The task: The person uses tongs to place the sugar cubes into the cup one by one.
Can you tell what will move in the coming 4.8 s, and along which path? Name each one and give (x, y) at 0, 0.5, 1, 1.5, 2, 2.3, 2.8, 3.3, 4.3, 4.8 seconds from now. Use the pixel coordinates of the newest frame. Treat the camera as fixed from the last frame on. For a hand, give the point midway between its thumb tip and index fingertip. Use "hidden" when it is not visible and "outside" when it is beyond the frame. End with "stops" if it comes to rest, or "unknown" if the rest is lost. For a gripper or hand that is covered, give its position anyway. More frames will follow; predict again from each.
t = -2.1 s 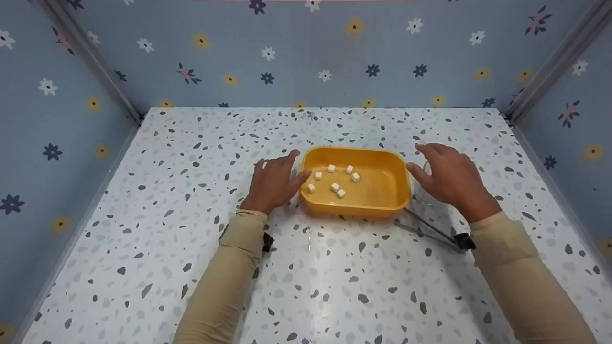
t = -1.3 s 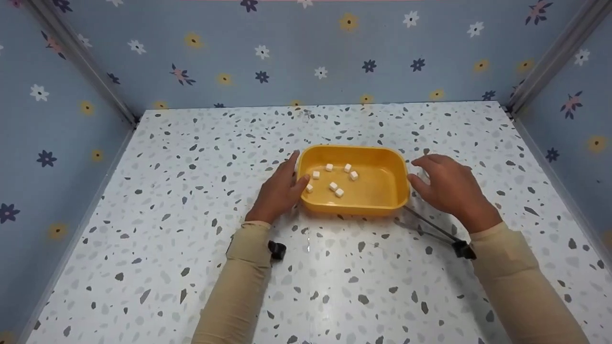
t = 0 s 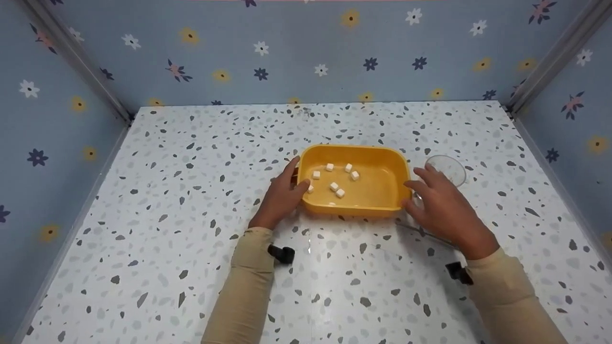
metal tongs: (421, 232) (421, 232) (421, 232) (421, 232) (421, 232) (421, 232) (419, 215) (423, 213) (425, 219) (433, 218)
right hand: (397, 188) (400, 196) (392, 206) (399, 201) (400, 209) (400, 224) (404, 226) (411, 225) (419, 227) (420, 228)

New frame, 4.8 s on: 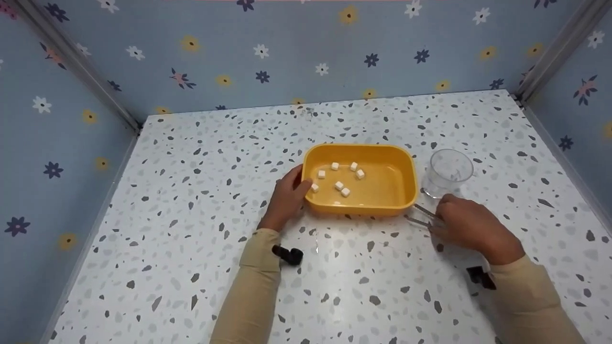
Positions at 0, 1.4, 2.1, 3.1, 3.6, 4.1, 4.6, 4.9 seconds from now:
metal tongs: (427, 220) (436, 215) (427, 199) (404, 186) (394, 184) (380, 185) (373, 181) (373, 181)
right hand: (428, 224) (436, 225) (422, 204) (398, 186) (391, 186) (375, 185) (366, 180) (365, 179)

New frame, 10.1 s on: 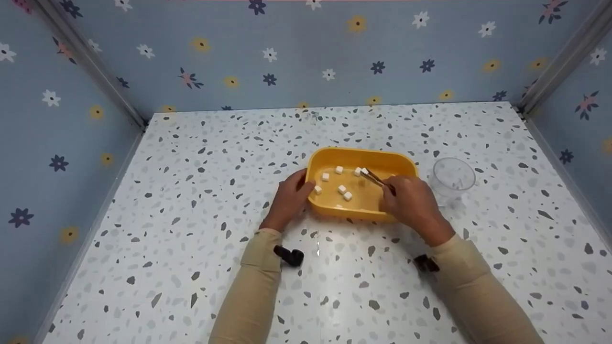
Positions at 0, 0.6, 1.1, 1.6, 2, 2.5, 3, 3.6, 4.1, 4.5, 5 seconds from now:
metal tongs: (380, 183) (380, 183) (380, 184) (380, 183) (383, 183) (390, 179) (401, 177) (409, 173) (418, 170) (428, 168) (441, 166)
white sugar cube: (364, 171) (365, 171) (364, 172) (365, 173) (368, 171) (373, 168) (382, 166) (391, 163) (401, 157) (411, 155) (424, 154)
right hand: (376, 182) (377, 183) (376, 183) (379, 185) (382, 184) (389, 181) (400, 179) (408, 174) (416, 171) (427, 171) (440, 169)

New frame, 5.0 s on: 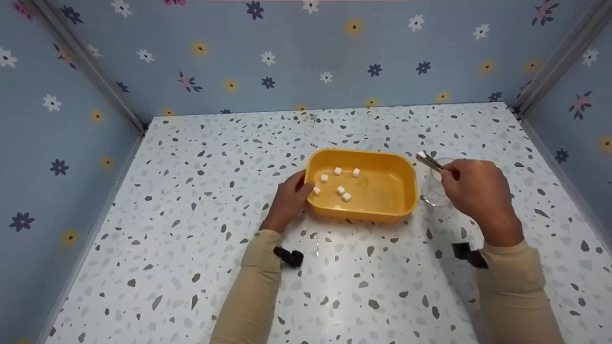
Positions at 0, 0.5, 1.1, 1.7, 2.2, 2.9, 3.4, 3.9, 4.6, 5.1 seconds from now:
metal tongs: (438, 166) (449, 165) (454, 166) (457, 174) (455, 181) (455, 181) (454, 179) (455, 175) (446, 170) (433, 169)
white sugar cube: (421, 154) (432, 154) (439, 156) (441, 166) (441, 174) (439, 177) hidden hidden hidden hidden
right hand: (437, 169) (450, 167) (456, 169) (460, 179) (457, 182) (455, 182) (466, 187) (467, 185) (449, 172) (435, 173)

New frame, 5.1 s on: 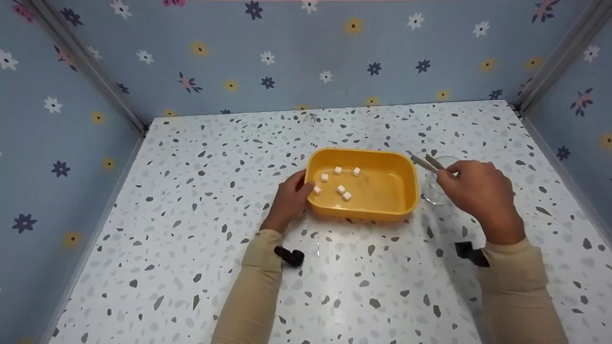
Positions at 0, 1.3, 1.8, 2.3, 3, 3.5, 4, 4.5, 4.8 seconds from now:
metal tongs: (433, 167) (409, 179) (400, 183) (395, 184) (391, 186) (388, 189) (384, 190) (380, 192) (379, 193)
right hand: (436, 171) (408, 180) (397, 183) (393, 187) (387, 189) (383, 191) (380, 193) (376, 194) (372, 193)

